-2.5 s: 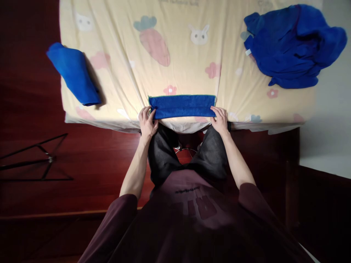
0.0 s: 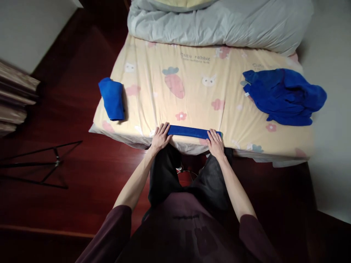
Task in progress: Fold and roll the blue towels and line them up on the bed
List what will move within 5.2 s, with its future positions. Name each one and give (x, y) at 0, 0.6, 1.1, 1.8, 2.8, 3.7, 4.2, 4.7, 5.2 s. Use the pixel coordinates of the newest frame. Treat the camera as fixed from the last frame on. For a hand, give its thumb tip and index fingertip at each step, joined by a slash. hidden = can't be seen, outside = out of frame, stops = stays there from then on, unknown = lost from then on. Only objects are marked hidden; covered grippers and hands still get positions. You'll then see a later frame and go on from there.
blue towel with green trim: (188, 132) (194, 132) (195, 132) (167, 108) (119, 90) (115, 84) (128, 107) stops
left hand: (172, 135)/(171, 125) (178, 136)/(178, 138) (176, 121)/(174, 124) (153, 86)/(154, 86) (101, 80)/(92, 71) (98, 70)/(89, 62) (105, 78)/(89, 57) (167, 143)/(172, 144) (177, 167)/(180, 168)
right hand: (208, 140)/(206, 131) (217, 138)/(214, 131) (218, 140)/(212, 133) unknown

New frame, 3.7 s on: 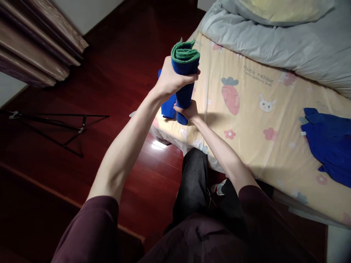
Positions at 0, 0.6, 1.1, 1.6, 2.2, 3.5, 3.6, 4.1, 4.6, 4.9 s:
blue towel with green trim: (185, 84) (183, 107) stops
blue towel with white tag: hidden hidden hidden hidden outside (295, 228) (295, 230) (309, 248) (309, 236) (308, 234)
left hand: (202, 77)/(196, 64) (194, 82)/(190, 56) (215, 163)/(217, 163) (212, 188)/(213, 189) (215, 196)/(215, 195) (271, 244)/(271, 239) (275, 251)/(274, 238) outside/(317, 257) (288, 234)/(256, 212) (239, 204)/(224, 188)
right hand: (172, 107)/(176, 102) (179, 109)/(194, 91) (251, 146)/(249, 147) outside outside (289, 260)/(279, 253) (288, 260)/(277, 254) (296, 256)/(302, 250) outside outside

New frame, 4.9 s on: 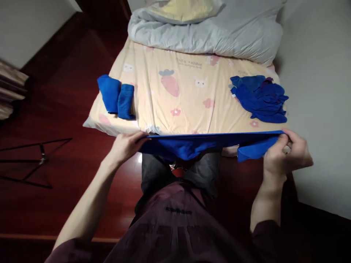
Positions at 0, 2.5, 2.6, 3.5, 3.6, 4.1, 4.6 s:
blue towel with white tag: (206, 144) (196, 97) (194, 104) (193, 115) (192, 113) stops
left hand: (149, 139)/(147, 138) (138, 101)/(144, 99) (143, 113)/(148, 112) (144, 126)/(149, 124) (157, 119)/(160, 114) (177, 120)/(177, 113) (153, 117)/(150, 109)

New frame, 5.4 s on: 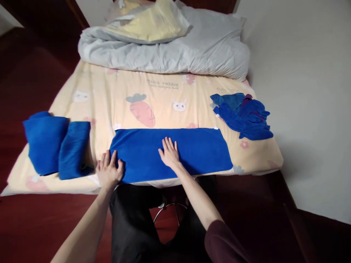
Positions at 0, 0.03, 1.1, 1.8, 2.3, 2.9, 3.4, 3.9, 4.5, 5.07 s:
left hand: (121, 160)/(115, 151) (121, 160)/(115, 151) (123, 160)/(116, 148) (121, 160)/(115, 151) (121, 160)/(116, 150) (172, 157)/(172, 148) (128, 136)/(125, 129) (132, 148)/(130, 138) (128, 151)/(126, 141) (118, 130)/(116, 127)
right hand: (161, 149)/(164, 139) (159, 150)/(162, 139) (222, 131)/(222, 127) (215, 136)/(217, 130) (205, 149)/(209, 141) (202, 153)/(206, 145) (201, 153)/(206, 145) (201, 153)/(206, 145) (212, 146)/(215, 140) (219, 128)/(221, 128)

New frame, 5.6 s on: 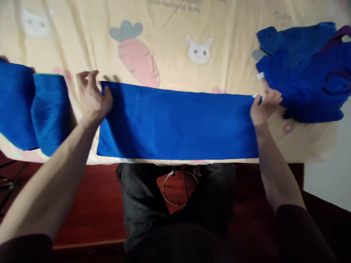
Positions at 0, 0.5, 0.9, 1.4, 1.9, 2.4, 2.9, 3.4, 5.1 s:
blue towel with white tag: (181, 124) (184, 129) (184, 129) (184, 129) (184, 129) (184, 129) (184, 129) (185, 125) (175, 156)
left hand: (115, 88)/(101, 73) (114, 149)/(99, 133) (141, 193)/(125, 182) (172, 194)/(176, 187) (188, 185)/(189, 176) (188, 165)/(188, 160) (186, 156)/(191, 149) (186, 159)/(190, 151) (114, 182)/(114, 196)
right hand: (261, 95)/(264, 93) (253, 142)/(258, 133) (241, 180)/(254, 167) (219, 186)/(229, 174) (218, 183)/(230, 172) (218, 186)/(230, 173) (207, 108)/(201, 104) (187, 99)/(190, 96) (196, 39)/(208, 60)

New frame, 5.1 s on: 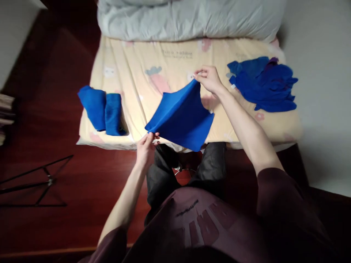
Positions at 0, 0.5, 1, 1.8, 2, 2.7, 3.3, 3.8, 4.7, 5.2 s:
blue towel with white tag: (182, 117) (170, 104) (168, 104) (190, 135) (182, 92) (185, 116) (187, 121) stops
left hand: (153, 132)/(154, 135) (89, 74)/(98, 83) unknown
right hand: (188, 70)/(194, 77) (208, 64)/(217, 49) (227, 73)/(238, 64) (240, 101)/(246, 98) (237, 55)/(241, 56) (204, 135)/(209, 137) (207, 141)/(216, 143) (202, 117)/(211, 118) (207, 99)/(208, 101) (204, 96)/(207, 98)

